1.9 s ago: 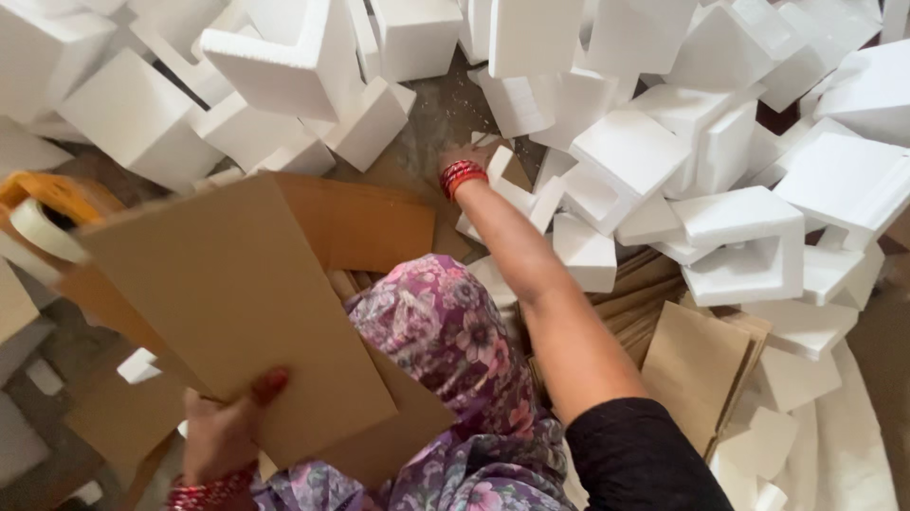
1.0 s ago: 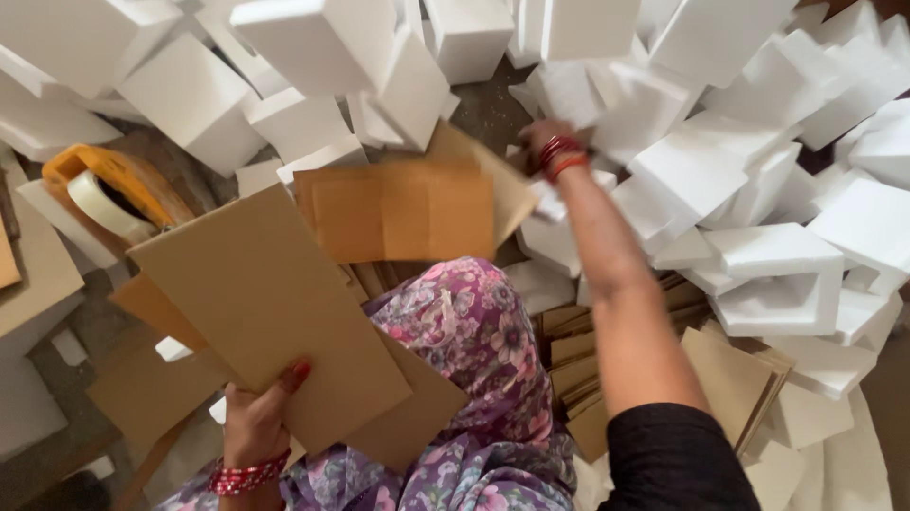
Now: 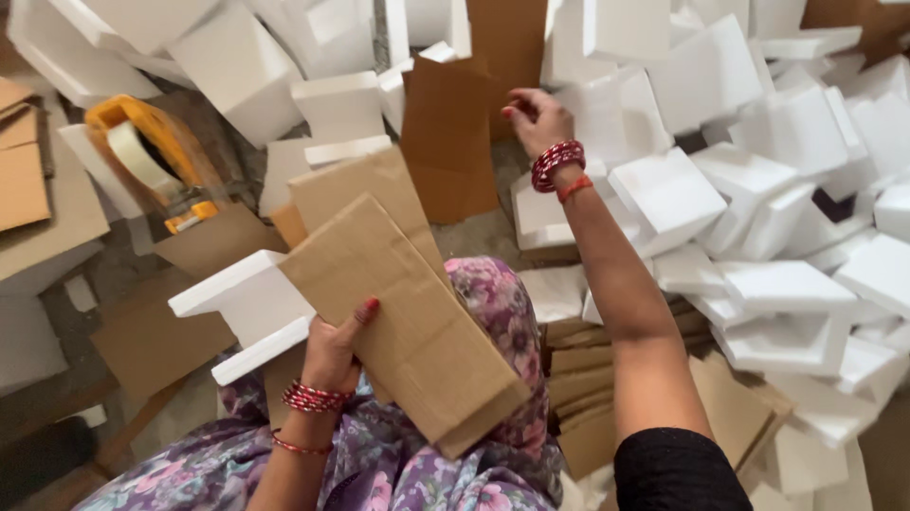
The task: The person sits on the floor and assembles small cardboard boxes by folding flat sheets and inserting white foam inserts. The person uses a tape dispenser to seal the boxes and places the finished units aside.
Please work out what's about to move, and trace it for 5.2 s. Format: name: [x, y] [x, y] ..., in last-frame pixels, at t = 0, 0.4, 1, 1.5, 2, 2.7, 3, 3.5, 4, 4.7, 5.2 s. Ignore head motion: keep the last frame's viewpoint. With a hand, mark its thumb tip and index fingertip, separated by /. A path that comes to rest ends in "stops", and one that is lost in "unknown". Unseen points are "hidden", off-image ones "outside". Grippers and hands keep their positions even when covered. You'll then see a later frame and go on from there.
stack of brown cardboard sheets: [391, 305] [409, 305] [404, 302] [384, 324] [397, 326] [409, 342] [421, 329] [434, 312] [458, 300] [441, 294] [384, 324]
tan and orange cardboard sheet: [508, 57] [508, 57] outside [394, 321] [408, 329] [422, 349] [458, 328] [454, 299] [505, 282] [461, 278] [384, 322]
left hand: [371, 305]/[363, 283] [386, 303]/[386, 292] [374, 296]/[385, 291] [357, 320]/[374, 299] [356, 344]/[365, 302] [346, 334]/[374, 310] [345, 330]/[368, 316] [355, 329]/[379, 316] [357, 328]/[375, 308] [373, 335]/[400, 333] [316, 354]/[340, 349]
right hand: [509, 107]/[510, 91] [513, 13]/outside outside [454, 425]/[453, 401] [405, 392]/[427, 303] [438, 391]/[475, 296] [498, 340]/[496, 319] [478, 314]/[489, 280] [532, 291]/[533, 269] [494, 291]/[498, 263] [441, 351]/[446, 329]

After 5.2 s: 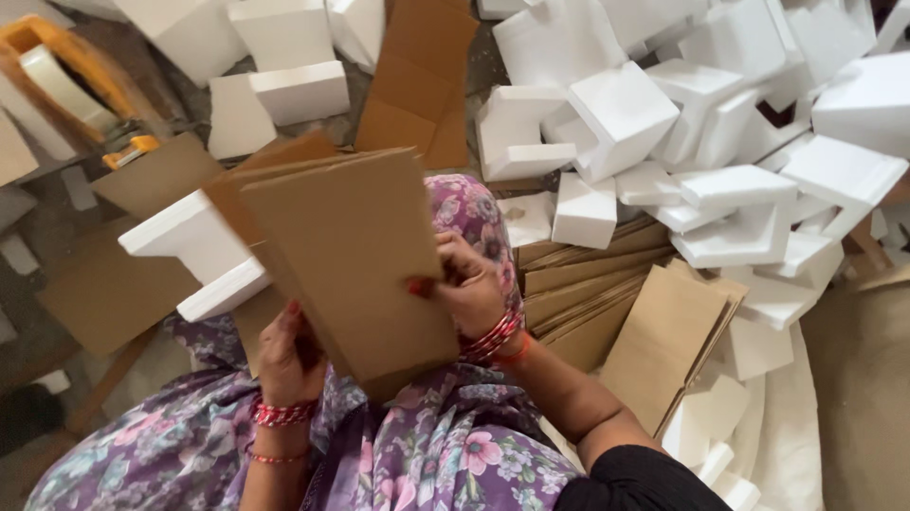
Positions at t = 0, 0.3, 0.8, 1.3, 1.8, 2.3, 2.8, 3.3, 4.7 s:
stack of brown cardboard sheets: [355, 270] [319, 276] [365, 292] [598, 168] [468, 235] [397, 234] [356, 292] [316, 361] [275, 320]
tan and orange cardboard sheet: [355, 270] [347, 295] [371, 299] hidden hidden hidden hidden hidden hidden
left hand: [288, 311]/[312, 303] [239, 303]/[265, 309] [293, 304]/[306, 289] [301, 307]/[232, 247] [325, 290]/[328, 303] [305, 297]/[274, 227] [334, 317]/[306, 283] [267, 344]/[172, 319] [293, 372]/[233, 315]
right hand: [417, 287]/[421, 264] [421, 304]/[415, 282] [410, 292]/[419, 258] [611, 195]/[591, 171] [514, 216]/[498, 210] [424, 252]/[423, 223] [396, 275]/[383, 245] [363, 331]/[360, 314] [317, 336]/[291, 271]

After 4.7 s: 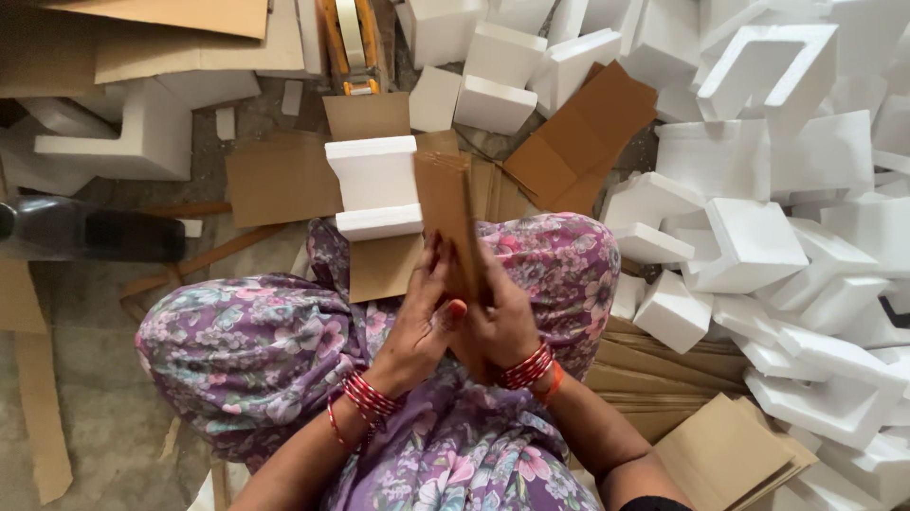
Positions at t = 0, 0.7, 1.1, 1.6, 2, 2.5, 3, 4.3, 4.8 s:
stack of brown cardboard sheets: [458, 263] [441, 297] [433, 308] [435, 324] [450, 299] [443, 291] [441, 247] [437, 329] [446, 333]
left hand: [462, 306]/[447, 241] [426, 280]/[422, 234] [414, 281]/[414, 249] [417, 287]/[414, 277] [425, 291]/[400, 243] [395, 297]/[410, 255] [360, 190]/[294, 115] [417, 294]/[422, 282] [431, 300]/[434, 286]
right hand: [467, 295]/[480, 235] [467, 274]/[464, 236] [455, 275]/[454, 262] [461, 272]/[459, 271] [506, 243]/[497, 234] [518, 228]/[531, 182] [469, 243]/[462, 219] [454, 290]/[451, 275] [482, 287]/[465, 243]

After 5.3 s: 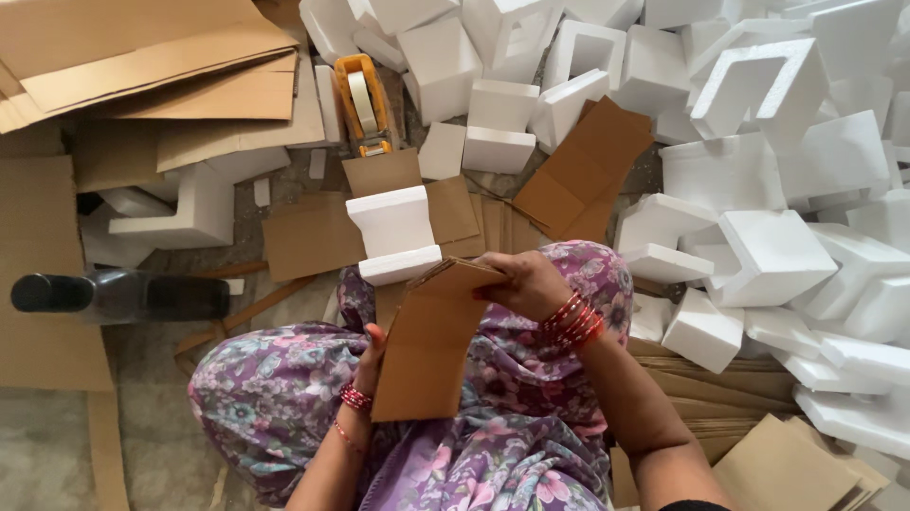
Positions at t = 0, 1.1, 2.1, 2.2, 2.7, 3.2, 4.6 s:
stack of brown cardboard sheets: [431, 338] [439, 353] [414, 325] [429, 321] [642, 166] [587, 197] [583, 174]
left hand: [368, 324]/[429, 320] [390, 331]/[452, 296] [362, 300]/[418, 274] [373, 296]/[425, 274] [437, 333]/[434, 315] [383, 339]/[384, 316] [374, 315]/[375, 309]
right hand: [474, 293]/[471, 271] [431, 400]/[461, 320] [413, 364]/[430, 279] [445, 304]/[450, 256] [697, 179]/[716, 165] [607, 156]/[620, 126] [417, 290]/[436, 280]

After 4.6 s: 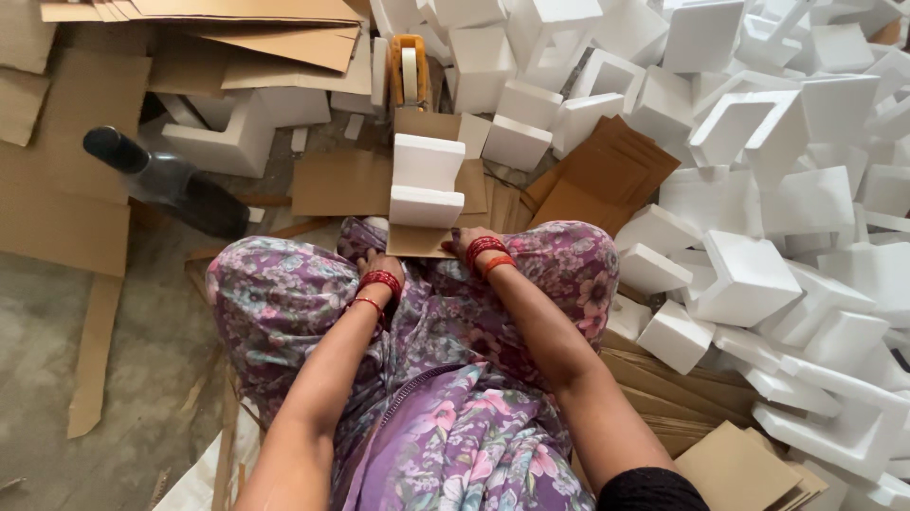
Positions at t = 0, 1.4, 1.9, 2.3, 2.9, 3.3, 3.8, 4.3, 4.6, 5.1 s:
white U-shaped foam insert: [427, 180] [427, 180] [420, 156] [424, 163] [420, 158] [419, 159] [429, 163] [425, 161] stops
tan cardboard strip: [425, 192] [421, 176] [420, 175] [425, 163] [420, 160] [418, 164] hidden hidden hidden hidden
orange-brown folded cardboard liner: hidden hidden hidden hidden hidden hidden [596, 172] [586, 192] [577, 206] [571, 153]
left hand: [394, 266]/[394, 263] [353, 267]/[364, 262] [399, 223]/[426, 190] [407, 195]/[419, 183] [409, 191]/[424, 161] [412, 194]/[430, 128] [412, 203]/[428, 134] [414, 205]/[424, 134] [415, 204]/[425, 131] [413, 210]/[422, 137]
right hand: [443, 244]/[459, 242] [477, 213]/[476, 199] [433, 196]/[425, 176] [446, 165]/[443, 154] [433, 150]/[430, 125] [430, 146]/[424, 123] [488, 141]/[495, 113] [618, 194]/[631, 166] [601, 215]/[598, 202] [633, 138]/[632, 127]

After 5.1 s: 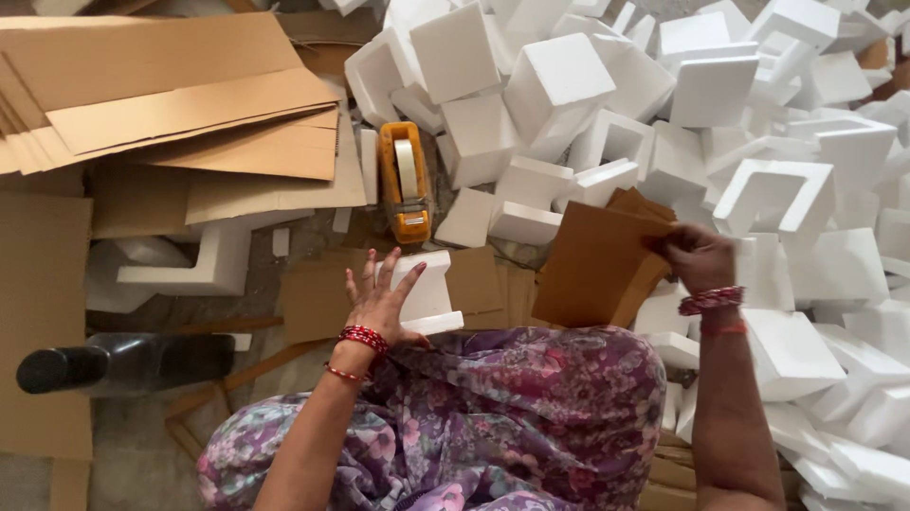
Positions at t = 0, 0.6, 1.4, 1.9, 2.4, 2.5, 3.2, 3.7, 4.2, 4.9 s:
white U-shaped foam insert: [424, 292] [395, 279] [383, 278] [389, 293] [394, 310] [394, 310] [392, 311] [397, 320] [420, 302] [418, 302]
orange-brown folded cardboard liner: [597, 270] [446, 289] [431, 276] [435, 289] [436, 289] [436, 289] [435, 290] [425, 285] [423, 301] [418, 303]
left hand: [424, 350]/[423, 264] [414, 329]/[417, 269] [415, 322]/[410, 263] [414, 324]/[416, 266] [407, 328]/[408, 255] [408, 329]/[407, 254] [400, 337]/[404, 257] [401, 284]/[390, 261] [388, 276]/[396, 270] [399, 268]/[396, 266]
right hand: [663, 244]/[661, 233] [449, 287]/[469, 224] [449, 289]/[445, 263] [444, 288]/[440, 270] [443, 288]/[439, 272] [443, 286]/[439, 272] [442, 289]/[439, 274] [441, 289]/[436, 280] [438, 297]/[435, 293] [434, 293]/[428, 295]

